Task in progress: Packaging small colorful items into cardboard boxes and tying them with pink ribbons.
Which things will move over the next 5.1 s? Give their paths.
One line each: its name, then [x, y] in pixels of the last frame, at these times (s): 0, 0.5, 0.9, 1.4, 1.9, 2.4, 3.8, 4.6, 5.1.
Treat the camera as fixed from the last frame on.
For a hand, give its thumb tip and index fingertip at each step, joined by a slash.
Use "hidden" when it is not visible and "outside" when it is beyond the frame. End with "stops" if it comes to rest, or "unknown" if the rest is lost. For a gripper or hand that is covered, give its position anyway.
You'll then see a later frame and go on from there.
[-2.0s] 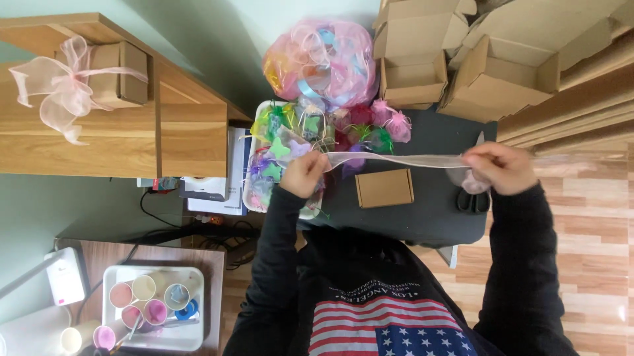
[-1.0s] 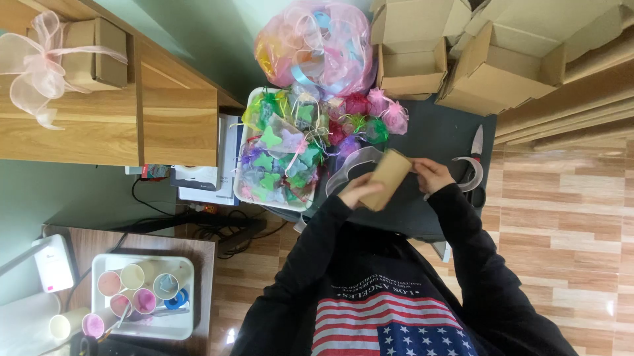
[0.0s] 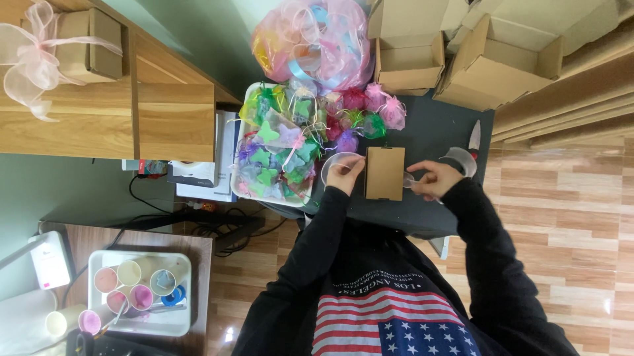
sheer pink ribbon: [408, 181] [412, 172] [408, 173] [414, 160] [408, 160] [407, 164] [385, 173] [381, 179] [389, 176]
left hand: [363, 165]/[360, 159] [359, 157]/[365, 154] [381, 178]/[387, 171] [398, 166]/[397, 142] [380, 179]/[383, 154] [385, 190]/[382, 154] [320, 150]/[322, 157] [388, 207]/[391, 210] [391, 199]/[397, 202]
right hand: [413, 188]/[410, 172] [431, 172]/[422, 162] [425, 146]/[419, 142] [386, 170]/[380, 178] [386, 166]/[404, 190] [390, 160]/[387, 162] [436, 157]/[430, 174] [381, 133]/[378, 132] [402, 129]/[404, 132]

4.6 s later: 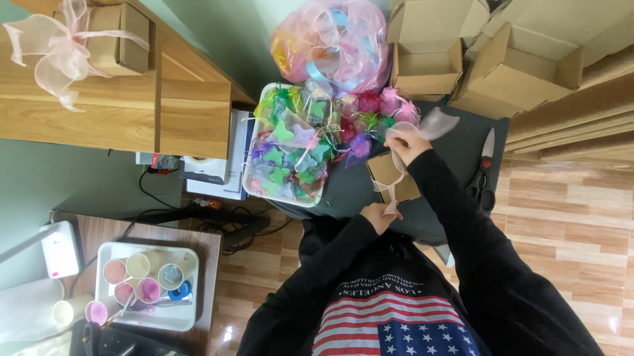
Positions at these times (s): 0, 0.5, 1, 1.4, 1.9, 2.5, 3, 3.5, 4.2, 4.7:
small closed cardboard box: [393, 178] [401, 178] [406, 169] [413, 173] [410, 183] [404, 169] [406, 174] [405, 175] [399, 181] [398, 179]
sheer pink ribbon: [390, 186] [398, 183] [399, 183] [406, 187] [402, 193] [396, 181] [399, 185] [401, 177] [400, 173] [404, 183]
left hand: [396, 214]/[398, 217] [399, 206]/[405, 210] [369, 184]/[372, 188] [365, 179]/[371, 180] [365, 163]/[370, 172] [359, 157]/[370, 157] [369, 169]/[359, 173] [371, 165]/[362, 170] [377, 180]/[371, 178] [382, 180]/[397, 168]
right hand: [392, 140]/[389, 139] [412, 137]/[414, 139] [447, 149]/[439, 154] [463, 154]/[451, 160] [466, 156]/[454, 160] [447, 161]/[439, 157] [447, 156]/[439, 160] [442, 149]/[430, 155] [418, 175]/[423, 174] [419, 183]/[406, 185]

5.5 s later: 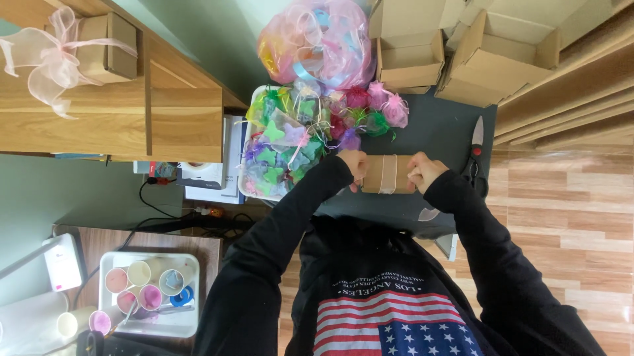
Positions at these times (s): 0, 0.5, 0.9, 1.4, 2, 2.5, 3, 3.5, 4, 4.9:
left hand: [366, 168]/[363, 171] [346, 175]/[334, 188] [371, 175]/[374, 180] [380, 174]/[380, 169] [378, 167]/[378, 163] [379, 168]/[380, 163] [378, 166]/[382, 161] [379, 169]/[376, 163] [382, 174]/[380, 165] [371, 169]/[384, 160]
right hand: [413, 173]/[413, 167] [412, 165]/[412, 162] [407, 171]/[407, 164] [413, 172]/[421, 170] [408, 175]/[409, 179] [403, 177]/[411, 193] [396, 170]/[389, 166] [393, 166]/[397, 163] stops

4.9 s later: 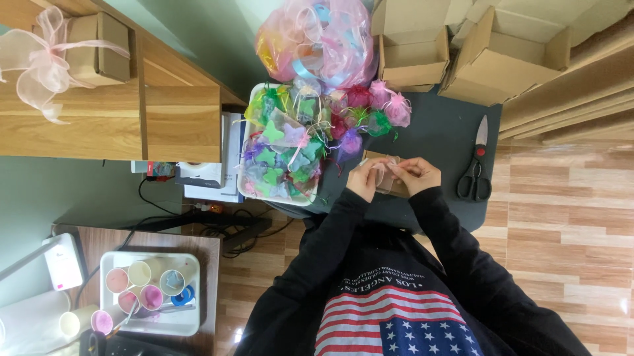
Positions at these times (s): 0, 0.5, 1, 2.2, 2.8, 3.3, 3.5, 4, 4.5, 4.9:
left hand: [372, 169]/[385, 160] [376, 165]/[386, 156] [386, 173]/[382, 168] [385, 176]/[382, 175] [383, 182]/[385, 178] [383, 174]/[383, 168] [381, 175]/[383, 170] [382, 176]/[374, 161] [378, 168]/[367, 158] [377, 164]/[366, 156]
right hand: [395, 167]/[399, 166] [397, 167]/[398, 164] [396, 168]/[396, 164] [392, 183]/[389, 172] [391, 178]/[391, 175] [397, 181]/[391, 177] [396, 182]/[389, 177] [393, 189]/[387, 181] [399, 191]/[395, 185] [398, 192]/[399, 187]

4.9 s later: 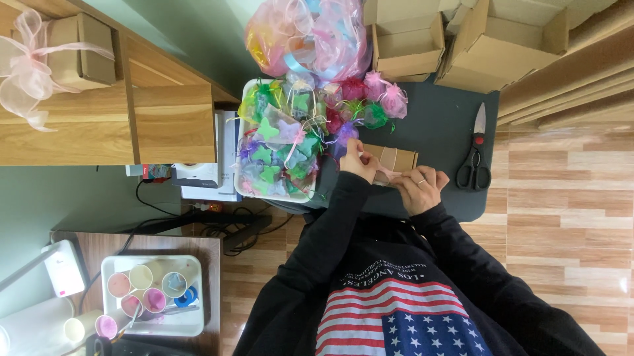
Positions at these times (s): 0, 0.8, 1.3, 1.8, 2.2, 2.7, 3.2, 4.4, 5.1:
small closed cardboard box: [388, 166] [391, 167] [394, 168] [395, 168] [389, 165] [389, 165] [389, 165] [423, 142] [429, 130]
sheer pink ribbon: [385, 172] [385, 173] [388, 174] [389, 175] [389, 168] [385, 164] [387, 166] [361, 162] [361, 181]
left hand: [372, 157]/[361, 149] [381, 159]/[377, 148] [384, 156]/[378, 144] [384, 161]/[378, 152] [375, 159]/[375, 153] [369, 153]/[369, 153] [353, 142]/[349, 147] [339, 146]/[332, 146] [354, 150]/[348, 144]
right hand: [395, 183]/[396, 178] [386, 186]/[386, 184] [385, 190]/[385, 189] [387, 191]/[387, 187] [422, 167]/[423, 160] [413, 163]/[411, 162] [444, 149]/[445, 140] [420, 164]/[447, 121] [391, 182]/[382, 170]

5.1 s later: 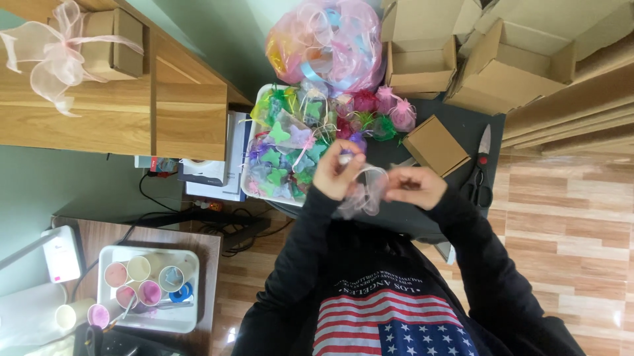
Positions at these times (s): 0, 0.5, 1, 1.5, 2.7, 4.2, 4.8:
sheer pink ribbon: [365, 190] [411, 151] [336, 126] [326, 57] hidden hidden hidden
sheer pink ribbon: hidden hidden hidden hidden [303, 55] [225, 88] [287, 7]
left hand: [360, 159]/[356, 153] [365, 185]/[362, 179] [338, 122]/[340, 113] [324, 89]/[319, 76] [253, 22]/[255, 19] [179, 103]/[188, 99] [325, 66]/[321, 37]
right hand: [394, 193]/[386, 180] [499, 130]/[491, 123] [347, 138]/[344, 111] [326, 23]/[325, 10] [328, 72]/[348, 50] [289, 55]/[273, 44] outside

